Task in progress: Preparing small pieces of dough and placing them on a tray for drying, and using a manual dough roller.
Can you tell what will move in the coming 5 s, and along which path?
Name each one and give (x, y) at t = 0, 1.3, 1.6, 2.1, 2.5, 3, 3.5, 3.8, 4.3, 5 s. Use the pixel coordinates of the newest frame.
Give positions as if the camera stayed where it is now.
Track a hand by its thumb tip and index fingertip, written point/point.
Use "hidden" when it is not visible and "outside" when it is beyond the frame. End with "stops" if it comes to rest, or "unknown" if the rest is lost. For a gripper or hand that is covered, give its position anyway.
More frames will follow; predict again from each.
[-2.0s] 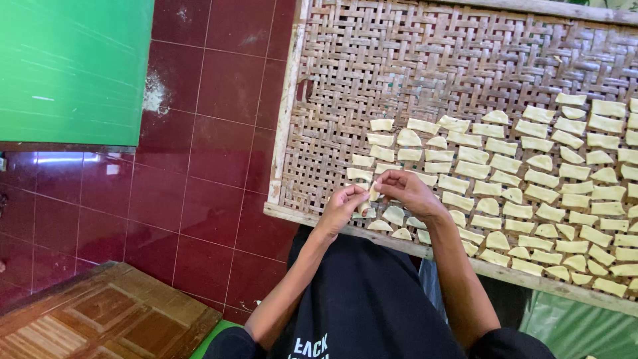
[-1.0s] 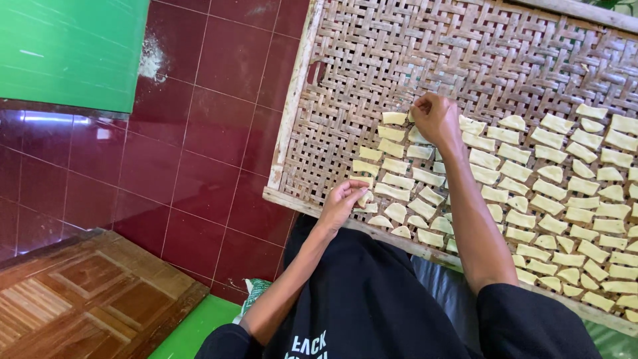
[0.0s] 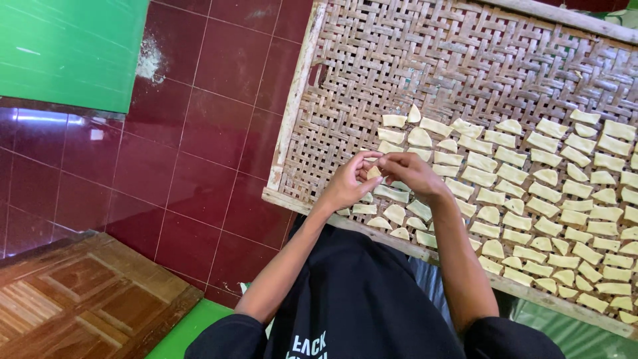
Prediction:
half-moon dough piece: (374, 174) (417, 111) (423, 116) (485, 113) stops
left hand: (380, 180)/(380, 154) (378, 137)/(377, 126) (329, 192)/(326, 181) (364, 215)/(366, 206) (379, 274)/(382, 269) outside/(420, 356) outside outside outside outside
right hand: (383, 162)/(377, 168) (429, 112)/(429, 111) (434, 119)/(439, 114) (457, 219)/(458, 217) (426, 319)/(428, 314) outside outside outside outside outside

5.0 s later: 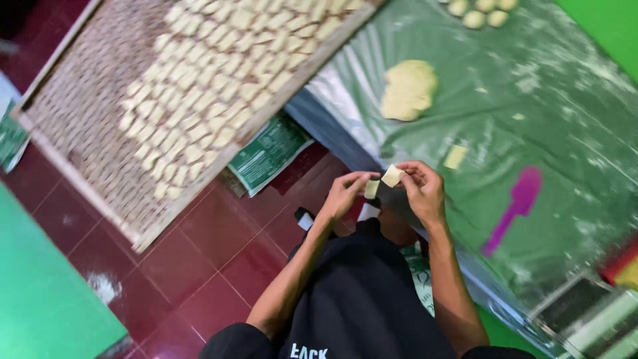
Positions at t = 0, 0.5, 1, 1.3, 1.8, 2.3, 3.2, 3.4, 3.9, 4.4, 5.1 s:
rectangular dough strip: (393, 176) (233, 192) (152, 195) (135, 188) (120, 197) (137, 198) stops
rectangular dough strip: (372, 188) (247, 213) hidden hidden hidden hidden (135, 188) (138, 182) (140, 180) (128, 184) (128, 184)
left hand: (370, 176)/(376, 174) (241, 203)/(245, 197) (157, 202)/(157, 202) (132, 198)/(133, 198) (114, 206)/(118, 208) (134, 205)/(135, 208) (148, 192)/(149, 184) (149, 185)/(150, 182) (145, 184)/(135, 177) (128, 206)/(130, 202) (225, 222)/(231, 218)
right hand: (402, 175)/(398, 167) (232, 187)/(225, 177) (150, 188)/(153, 185) (143, 183)/(149, 177) (134, 195)/(133, 187) (146, 194)/(145, 193) (134, 190)/(141, 185) (141, 182)/(146, 177) (155, 175)/(158, 172) (158, 173)/(158, 169) (252, 201)/(252, 198)

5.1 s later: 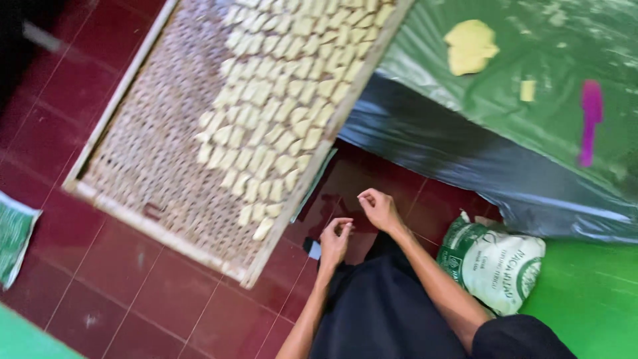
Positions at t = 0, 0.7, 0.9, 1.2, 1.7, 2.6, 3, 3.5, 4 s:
rectangular dough strip: (527, 91) (527, 91) (527, 91) (529, 95) (535, 90) (369, 198) (263, 236) (227, 253) (224, 255)
left hand: (348, 226)/(352, 221) (428, 183)/(428, 183) (434, 177)/(433, 177) (440, 173)/(438, 174) (443, 174)/(440, 173) (359, 203)/(354, 202) (267, 234)/(264, 235) (235, 251)/(229, 252) (234, 257)/(224, 258)
right hand: (361, 201)/(360, 198) (512, 120)/(521, 113) (505, 115)/(516, 112) (505, 115)/(511, 114) (518, 108)/(522, 103) (368, 197)/(359, 187) (271, 225)/(268, 219) (242, 240)/(240, 239) (235, 240)/(237, 240)

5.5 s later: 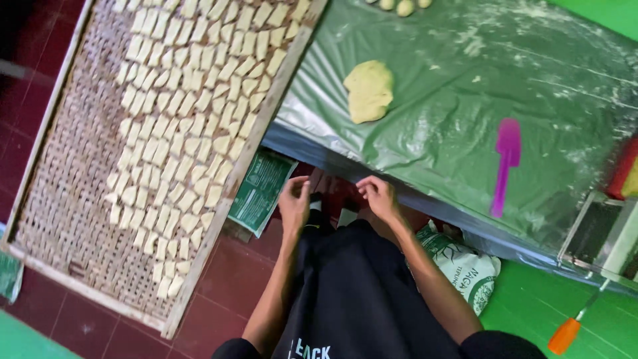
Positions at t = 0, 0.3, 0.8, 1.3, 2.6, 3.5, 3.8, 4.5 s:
small dough ball: (387, 3) (387, 3) (387, 3) outside (400, 67) (395, 63) stops
left hand: (307, 184)/(307, 179) (355, 143)/(356, 139) (376, 59)/(379, 53) (391, 2)/outside (401, 61)/(403, 68) (401, 65)/(398, 72) (400, 66)/(396, 70) (401, 61)/(394, 71)
right hand: (368, 185)/(358, 187) (390, 180)/(385, 189) (395, 114)/(390, 124) (387, 116)/(386, 121) (393, 56)/(397, 33) (389, 69)/(400, 28) (386, 68)/(394, 33) (395, 59)/(400, 39)

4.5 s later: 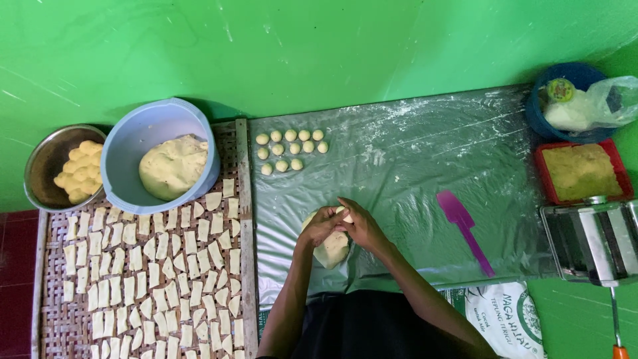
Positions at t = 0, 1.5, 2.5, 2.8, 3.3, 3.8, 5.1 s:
small dough ball: (343, 213) (527, 348) outside outside outside outside (623, 249)
dough roller crank with orange handle: (619, 352) (619, 352) (619, 352) (619, 352) outside outside (579, 353)
left hand: (349, 211)/(348, 220) (532, 353)/(515, 341) outside outside outside outside (576, 238)/(569, 253)
right hand: (343, 216)/(338, 199) outside/(547, 342) outside outside outside outside (591, 340)/(584, 355)

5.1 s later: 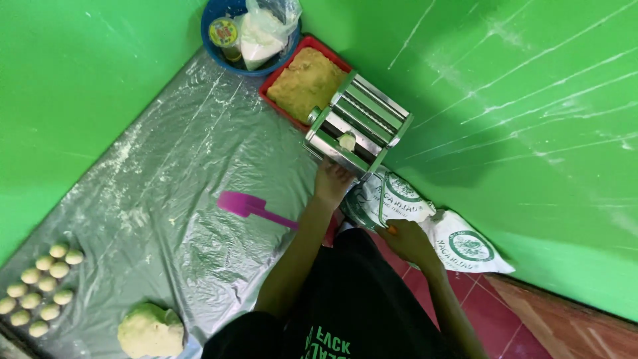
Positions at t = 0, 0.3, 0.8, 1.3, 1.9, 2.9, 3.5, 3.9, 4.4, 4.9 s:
small dough ball: (347, 142) (347, 142) (347, 142) (347, 142) (347, 142) (356, 151) (349, 150) (334, 167) (331, 171) (340, 171)
dough roller crank with orange handle: (393, 230) (414, 219) (445, 165) (404, 181) (390, 224) (446, 174) (393, 210) (393, 228) (446, 191) (436, 166)
left hand: (328, 153)/(330, 171) (328, 140)/(337, 143) (337, 140)/(343, 139) (333, 144)/(330, 154) (340, 150)/(336, 150) (350, 167)/(343, 162) (344, 169)/(339, 164) (333, 163)/(333, 163) (327, 169)/(327, 171) (335, 172)/(334, 171)
right hand: (377, 229)/(388, 238) (398, 221)/(413, 230) (432, 164)/(442, 171) (397, 178)/(406, 186) (372, 225)/(385, 234) (438, 169)/(446, 175) (385, 209)/(393, 215) (378, 232)/(388, 235) (431, 194)/(442, 200) (428, 165)/(440, 173)

